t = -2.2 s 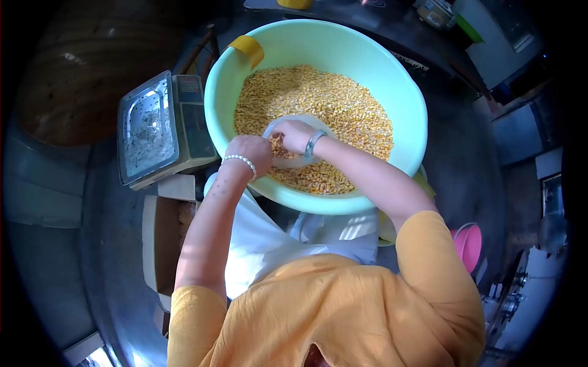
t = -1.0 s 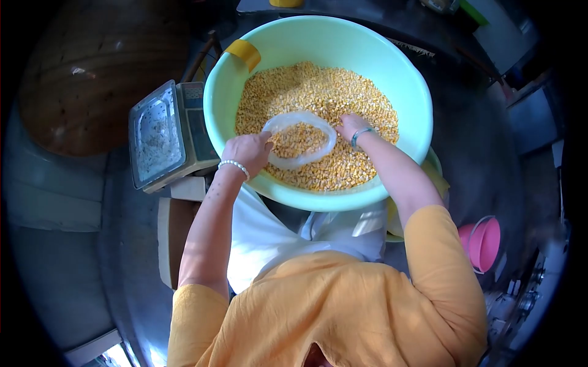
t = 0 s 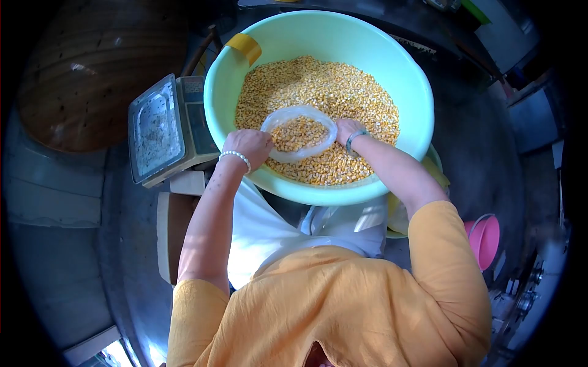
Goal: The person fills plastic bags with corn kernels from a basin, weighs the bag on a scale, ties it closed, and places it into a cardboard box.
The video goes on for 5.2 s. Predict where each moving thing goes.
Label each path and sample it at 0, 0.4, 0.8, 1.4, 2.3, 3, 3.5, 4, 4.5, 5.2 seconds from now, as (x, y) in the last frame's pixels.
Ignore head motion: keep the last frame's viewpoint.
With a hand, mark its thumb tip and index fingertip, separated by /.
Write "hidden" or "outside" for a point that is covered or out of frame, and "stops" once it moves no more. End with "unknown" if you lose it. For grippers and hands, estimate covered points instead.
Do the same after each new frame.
clear plastic bag of corn kernels: (299, 134) (298, 134) (297, 133) (290, 139) (297, 135) (298, 135) (298, 134) (288, 136) (287, 136) (296, 134)
right hand: (333, 131)/(339, 130) (330, 123)/(338, 126) (328, 108)/(336, 116) (269, 128)/(270, 131) (355, 104)/(354, 101) (344, 128)/(352, 127) (343, 122)/(350, 126) (286, 133)/(295, 135) (295, 121)/(298, 123) (320, 120)/(311, 120)

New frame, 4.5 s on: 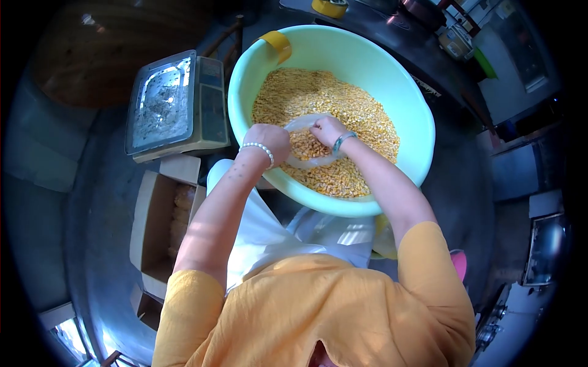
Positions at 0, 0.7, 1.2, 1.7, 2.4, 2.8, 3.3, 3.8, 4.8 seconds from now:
right hand: (313, 130)/(314, 132) (339, 134)/(330, 132) (361, 144)/(366, 139) (352, 149)/(359, 148) (355, 130)/(356, 136) (294, 130)/(293, 130) (311, 140)/(306, 136) (349, 123)/(342, 122) (347, 143)/(352, 143)

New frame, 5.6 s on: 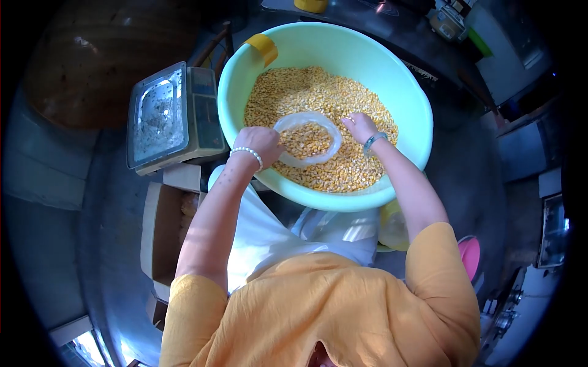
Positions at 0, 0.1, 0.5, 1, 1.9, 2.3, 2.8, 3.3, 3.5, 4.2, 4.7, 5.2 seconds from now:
right hand: (341, 119)/(349, 127) (334, 122)/(343, 130) (305, 125)/(311, 126) (326, 129)/(315, 125) (343, 138)/(347, 136) (344, 139)/(349, 139) (343, 139)/(346, 142) (327, 122)/(330, 130) (301, 124)/(304, 129) (316, 154)/(306, 155) (344, 115)/(340, 111) (337, 138)/(342, 138)

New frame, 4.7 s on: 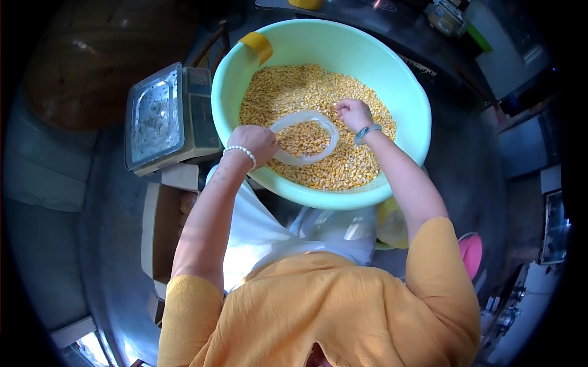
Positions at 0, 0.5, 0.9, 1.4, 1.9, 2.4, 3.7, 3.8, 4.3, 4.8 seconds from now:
right hand: (339, 111)/(336, 108) (333, 135)/(338, 134) (334, 127)/(338, 131) (336, 121)/(343, 127) (276, 131)/(279, 133) (290, 130)/(279, 129) (337, 137)/(343, 136) (338, 136)/(343, 138) (338, 134)/(341, 137) (323, 114)/(332, 121)

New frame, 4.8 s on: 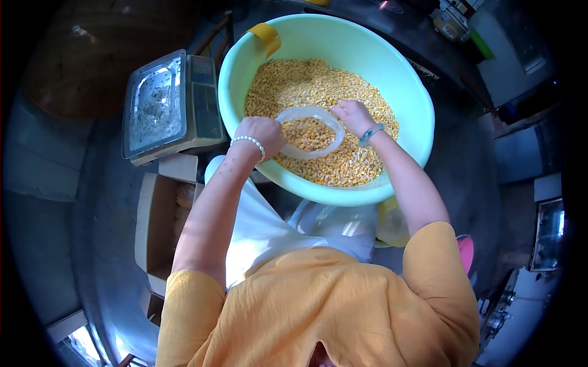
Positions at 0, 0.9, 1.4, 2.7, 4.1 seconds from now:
right hand: (332, 110)/(339, 117) (316, 130)/(307, 130) (342, 126)/(345, 117) (342, 120)/(346, 124) (307, 126)/(302, 127)

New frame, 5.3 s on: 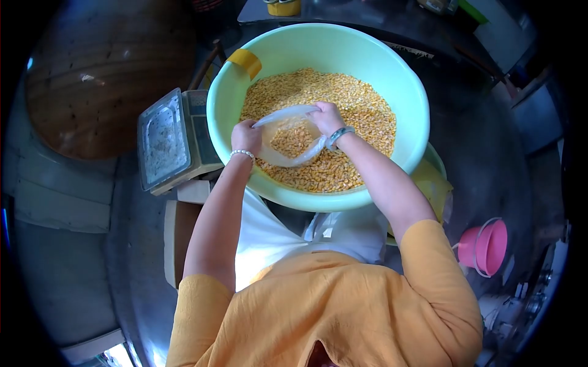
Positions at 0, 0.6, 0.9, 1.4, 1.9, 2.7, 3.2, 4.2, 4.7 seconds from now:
clear plastic bag of corn kernels: (290, 137) (300, 136) (303, 130) (299, 145) (298, 145) (290, 140) (298, 143) (285, 126) (197, 102)
left hand: (262, 126)/(260, 127) (282, 138)/(270, 131) (305, 152)/(302, 137) (279, 141)/(277, 131) (273, 147)/(264, 142) (263, 140)/(261, 142) (271, 149)/(269, 145) (250, 123)/(248, 124) (165, 99)/(169, 101)
right hand: (308, 114)/(307, 113) (342, 102)/(337, 97) (337, 98)/(331, 96) (315, 132)/(321, 133) (327, 126)/(332, 129) (293, 125)/(298, 127) (312, 123)/(318, 113) (307, 85)/(303, 85) (197, 50)/(198, 53)

